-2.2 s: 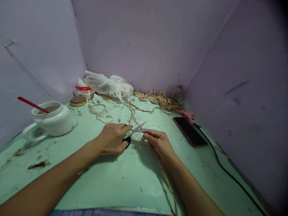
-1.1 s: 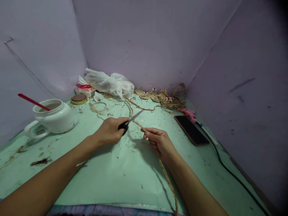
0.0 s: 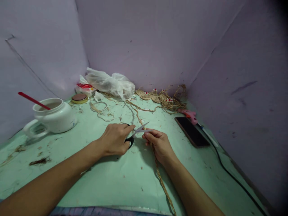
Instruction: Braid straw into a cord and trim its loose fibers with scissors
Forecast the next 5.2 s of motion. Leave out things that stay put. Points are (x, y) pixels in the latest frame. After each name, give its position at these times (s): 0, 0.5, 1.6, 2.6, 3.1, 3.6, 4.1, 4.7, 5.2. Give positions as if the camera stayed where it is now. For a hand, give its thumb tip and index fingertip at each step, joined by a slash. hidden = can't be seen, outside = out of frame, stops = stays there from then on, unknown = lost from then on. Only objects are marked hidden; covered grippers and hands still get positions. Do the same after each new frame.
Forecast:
black-handled scissors: (135, 132) (135, 133) hidden (133, 124) (135, 126) (136, 132) stops

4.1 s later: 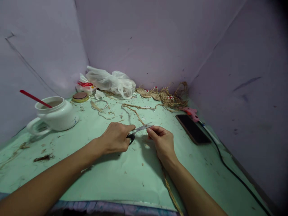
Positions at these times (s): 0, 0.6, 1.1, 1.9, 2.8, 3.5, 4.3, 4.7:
black-handled scissors: (137, 130) (137, 130) (137, 128) (135, 127) (135, 132) (130, 116) (137, 129) (136, 127)
braided straw cord: (147, 128) (146, 130) (147, 127) (146, 129) (145, 134) (146, 130) (149, 128) (149, 126)
left hand: (126, 138)/(132, 135) (127, 139)/(136, 129) (126, 134)/(132, 133) (127, 136)/(135, 125) (122, 136)/(129, 135) (126, 125)/(129, 119) (128, 138)/(135, 126) (126, 135)/(133, 125)
right hand: (147, 128)/(147, 130) (146, 130)/(145, 128) (147, 128)/(147, 128) (145, 131)/(143, 127) (146, 134)/(145, 136) (146, 136)/(144, 132) (148, 129)/(146, 123) (148, 129)/(146, 125)

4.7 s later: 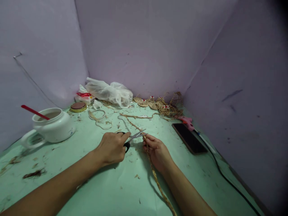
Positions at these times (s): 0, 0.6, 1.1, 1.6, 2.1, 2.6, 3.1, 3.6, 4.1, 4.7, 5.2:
black-handled scissors: (132, 137) (132, 137) (131, 132) (133, 138) (134, 140) (133, 140) (132, 136) (132, 133) (134, 141) (129, 130) (133, 135)
left hand: (123, 147)/(130, 135) (122, 144)/(130, 140) (125, 142)/(131, 135) (124, 148)/(133, 135) (123, 149)/(133, 137) (120, 147)/(133, 138) (122, 143)/(132, 138) (125, 143)/(132, 133) (125, 149)/(134, 136) (123, 139)/(129, 132) (126, 145)/(131, 132)
right hand: (144, 140)/(142, 136) (146, 140)/(145, 134) (146, 142)/(143, 137) (145, 141)/(145, 140) (144, 145)/(142, 141) (143, 143)/(144, 142) (144, 142)/(145, 140) (144, 143)/(143, 139) (143, 144)/(141, 140) (147, 139)/(141, 136) (144, 141)/(142, 137)

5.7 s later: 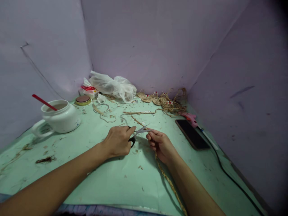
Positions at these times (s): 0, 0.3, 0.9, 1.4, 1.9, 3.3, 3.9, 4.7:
black-handled scissors: (136, 133) (131, 122) (134, 123) (137, 132) (139, 132) (128, 120) (129, 117) (135, 126)
braided straw cord: (148, 131) (148, 130) (146, 133) (147, 130) (147, 132) (147, 137) (140, 142) (149, 131)
left hand: (130, 141)/(136, 128) (125, 132)/(130, 123) (129, 133)/(133, 123) (131, 142)/(137, 128) (129, 142)/(137, 129) (128, 129)/(130, 124) (136, 124)/(132, 118) (132, 135)/(136, 128)
right hand: (148, 133)/(146, 131) (148, 134)/(145, 130) (147, 139)/(143, 132) (148, 132)/(146, 130) (147, 133)/(146, 133) (148, 137)/(146, 134) (140, 143)/(137, 139) (149, 133)/(146, 129)

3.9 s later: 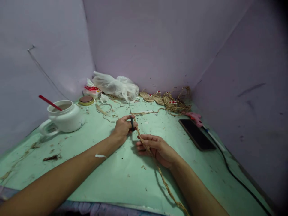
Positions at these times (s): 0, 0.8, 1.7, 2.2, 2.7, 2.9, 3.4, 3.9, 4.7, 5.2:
black-handled scissors: (131, 117) (137, 126) (141, 131) (138, 124) (139, 132) (139, 132) (139, 133) (139, 132) (131, 121) (133, 115)
braided straw cord: (143, 142) (152, 131) (151, 131) (150, 128) (150, 131) (150, 131) (150, 133) (149, 132) (141, 141) (143, 136)
left hand: (138, 124)/(134, 117) (134, 135)/(138, 128) (130, 139)/(140, 133) (132, 134)/(137, 126) (130, 139)/(138, 129) (128, 138)/(137, 132) (131, 140)/(138, 132) (128, 139)/(137, 131) (137, 124)/(135, 123) (140, 123)/(136, 116)
right hand: (142, 143)/(140, 139) (151, 133)/(148, 129) (149, 134)/(147, 132) (152, 130)/(148, 129) (150, 133)/(147, 132) (150, 133)/(148, 132) (150, 134)/(147, 131) (150, 134)/(146, 134) (142, 143)/(142, 141) (141, 142)/(142, 139)

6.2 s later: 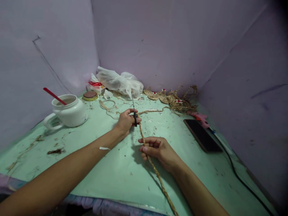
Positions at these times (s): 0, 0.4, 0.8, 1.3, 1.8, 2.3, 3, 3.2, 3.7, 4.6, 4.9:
black-handled scissors: (135, 112) (136, 112) (148, 130) (145, 129) (139, 122) (141, 122) (144, 131) stops
braided straw cord: (144, 141) (155, 131) (160, 130) (160, 128) (158, 133) (155, 129) (156, 131) (157, 131) (156, 130) (158, 128) (156, 130)
left hand: (143, 120)/(137, 113) (139, 121)/(137, 116) (140, 140)/(145, 126) (133, 135)/(143, 125) (133, 129)/(138, 122) (136, 132)/(139, 124) (136, 139)/(142, 127) (135, 138)/(142, 127) (133, 136)/(141, 129) (136, 137)/(143, 124) (136, 137)/(142, 124)
right hand: (143, 149)/(140, 143) (153, 133)/(151, 130) (157, 132)/(156, 128) (158, 132)/(157, 128) (159, 138)/(154, 130) (156, 132)/(154, 130) (156, 132)/(154, 133) (156, 132)/(155, 133) (156, 132)/(154, 132) (157, 131)/(156, 128) (156, 132)/(155, 131)

